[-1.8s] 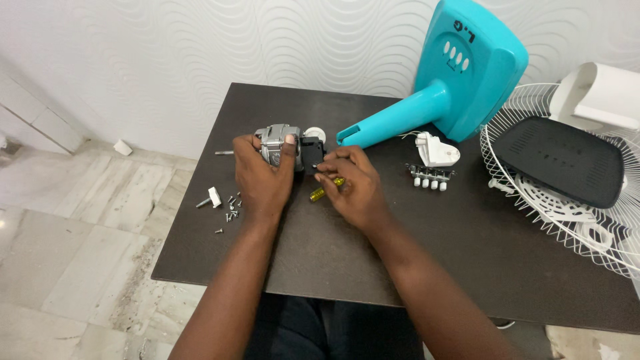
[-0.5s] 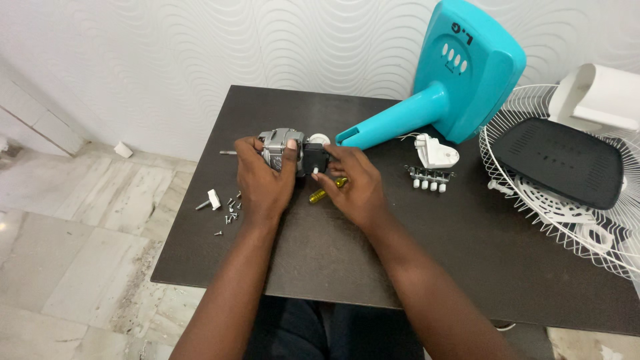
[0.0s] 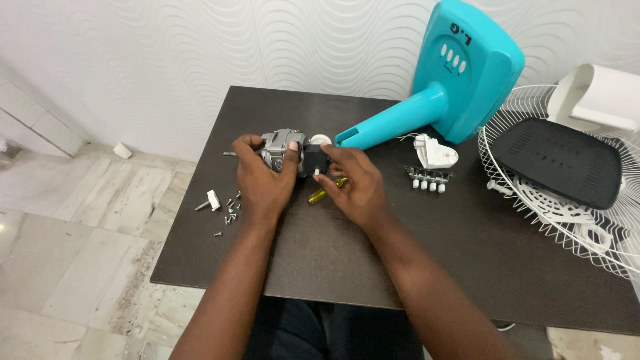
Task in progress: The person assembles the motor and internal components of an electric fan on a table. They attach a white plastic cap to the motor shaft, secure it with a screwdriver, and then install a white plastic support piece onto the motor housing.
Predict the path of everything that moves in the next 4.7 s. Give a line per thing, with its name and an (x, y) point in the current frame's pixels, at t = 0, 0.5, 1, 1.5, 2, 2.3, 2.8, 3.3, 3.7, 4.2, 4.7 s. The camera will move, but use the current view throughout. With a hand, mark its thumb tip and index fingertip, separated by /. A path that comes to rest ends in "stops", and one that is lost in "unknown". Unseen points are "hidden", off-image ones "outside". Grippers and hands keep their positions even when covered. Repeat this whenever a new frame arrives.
left hand: (294, 144)/(257, 139) (307, 153)/(267, 125) (305, 155)/(273, 126) (305, 155)/(271, 128) (306, 156)/(272, 128) (310, 157)/(272, 126) (313, 163)/(274, 126) stops

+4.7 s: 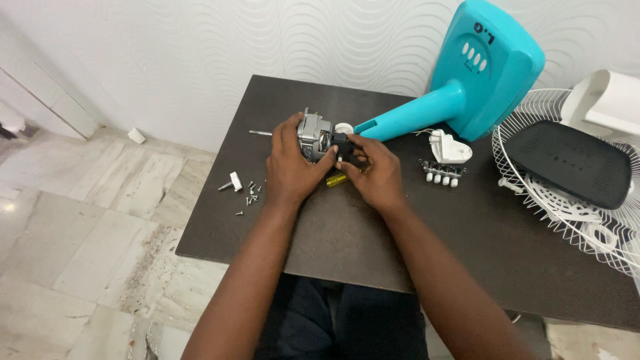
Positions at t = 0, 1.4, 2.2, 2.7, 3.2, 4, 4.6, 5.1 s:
small silver screw: hidden hidden hidden hidden hidden hidden (343, 158) (327, 171)
left hand: (334, 149)/(298, 113) (331, 149)/(292, 111) (263, 163)/(263, 158) (246, 182)/(249, 174) (264, 196)/(253, 185) (299, 192)/(291, 188) (341, 162)/(334, 157) (286, 160)/(287, 154)
right hand: (339, 164)/(350, 135) (350, 156)/(353, 134) (348, 158)/(352, 134) (348, 158)/(352, 135) (347, 158)/(351, 135) (349, 158)/(353, 134) (346, 167)/(345, 150) (328, 177)/(330, 168)

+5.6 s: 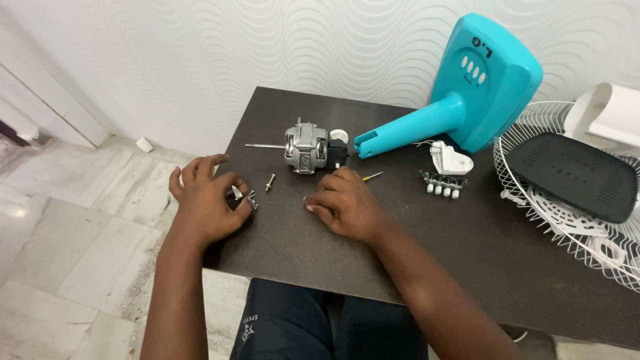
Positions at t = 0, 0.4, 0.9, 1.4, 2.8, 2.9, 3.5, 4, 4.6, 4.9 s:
small silver screw: hidden hidden hidden hidden hidden hidden (254, 188) (331, 168) (349, 158) (350, 157)
left hand: (245, 206)/(242, 197) (248, 206)/(245, 201) (251, 198)/(246, 196) (244, 201)/(243, 196) (245, 206)/(240, 198) (245, 204)/(242, 199) (252, 195)/(244, 190) (326, 169)/(320, 162) (334, 169)/(333, 137) (336, 163)/(335, 137)
right hand: (311, 210)/(309, 203) (312, 213)/(305, 205) (307, 213)/(305, 200) (308, 211)/(307, 200) (307, 211)/(309, 201) (308, 211)/(310, 201) (307, 209)/(309, 197) (333, 174)/(332, 163) (349, 164)/(354, 154) (351, 163)/(356, 154)

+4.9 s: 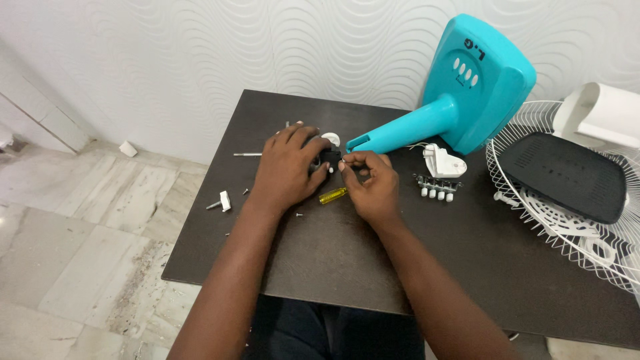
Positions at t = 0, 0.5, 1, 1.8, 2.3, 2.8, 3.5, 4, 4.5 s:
black gearbox with white cap: (331, 156) (332, 157) (333, 158) (334, 158) (322, 151) (317, 147) stops
yellow-handled screwdriver: (340, 192) (340, 192) (340, 192) (340, 192) (340, 192) (341, 184) (354, 160) stops
left hand: (327, 166)/(326, 140) (329, 159)/(325, 144) (331, 163)/(328, 148) (333, 164)/(329, 148) (319, 153)/(315, 140) (316, 152)/(306, 130) (319, 148)/(314, 133) stops
right hand: (342, 166)/(348, 157) (341, 167)/(343, 158) (341, 166)/(345, 159) (342, 165)/(347, 149) (334, 190)/(335, 176) (338, 196)/(338, 178) (342, 163)/(353, 159) (349, 163)/(355, 155) (350, 161)/(357, 154)

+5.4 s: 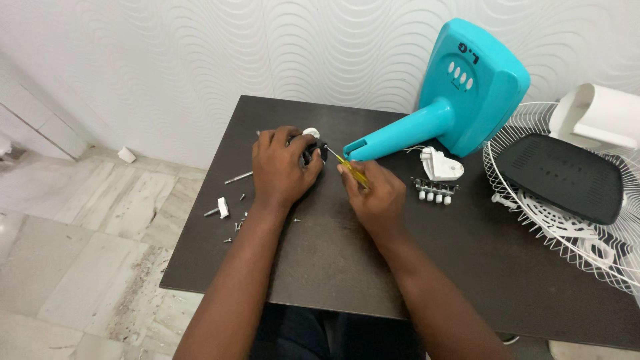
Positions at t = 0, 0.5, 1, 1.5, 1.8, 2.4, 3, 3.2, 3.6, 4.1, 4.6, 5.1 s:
right hand: (341, 167)/(353, 164) (343, 171)/(350, 161) (337, 175)/(350, 164) (339, 166)/(349, 172) (337, 171)/(351, 162) (338, 170)/(349, 165) (342, 167)/(347, 159) (340, 167)/(346, 160) (343, 164)/(350, 169) (342, 172)/(353, 167) (338, 168)/(349, 181) (342, 172)/(346, 161)

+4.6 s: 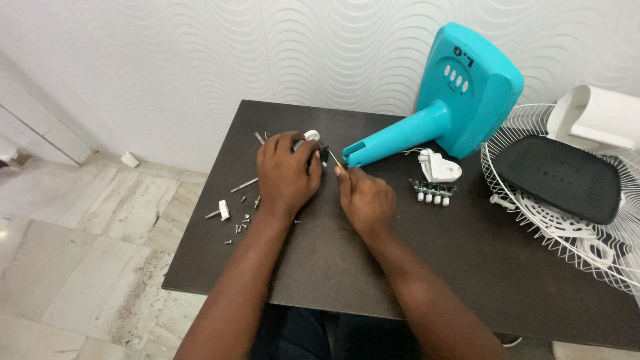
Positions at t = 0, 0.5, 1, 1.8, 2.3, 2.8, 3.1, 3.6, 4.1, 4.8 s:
silver fan motor: (289, 161) (290, 161) (289, 161) (295, 160) (296, 159) (296, 158) (299, 161) (305, 167) (303, 168) (286, 158)
black gearbox with white cap: (319, 152) (320, 152) (320, 151) (321, 153) (322, 151) (323, 153) (326, 157) (333, 161) (333, 161) (312, 146)
left hand: (315, 156)/(315, 144) (315, 154)/(313, 142) (316, 154)/(313, 143) (325, 164)/(318, 141) (325, 172)/(310, 136) (310, 177)/(310, 137) (314, 177)/(315, 139) (322, 183)/(322, 144) (323, 186)/(321, 143) (308, 170)/(299, 131)
right hand: (337, 170)/(348, 183) (341, 174)/(346, 164) (339, 173)/(342, 165) (344, 167)/(348, 171) (345, 167)/(352, 168) (343, 169)/(350, 169) (336, 177)/(346, 168) (335, 181)/(343, 177) (336, 182)/(346, 178) (336, 189)/(349, 185)

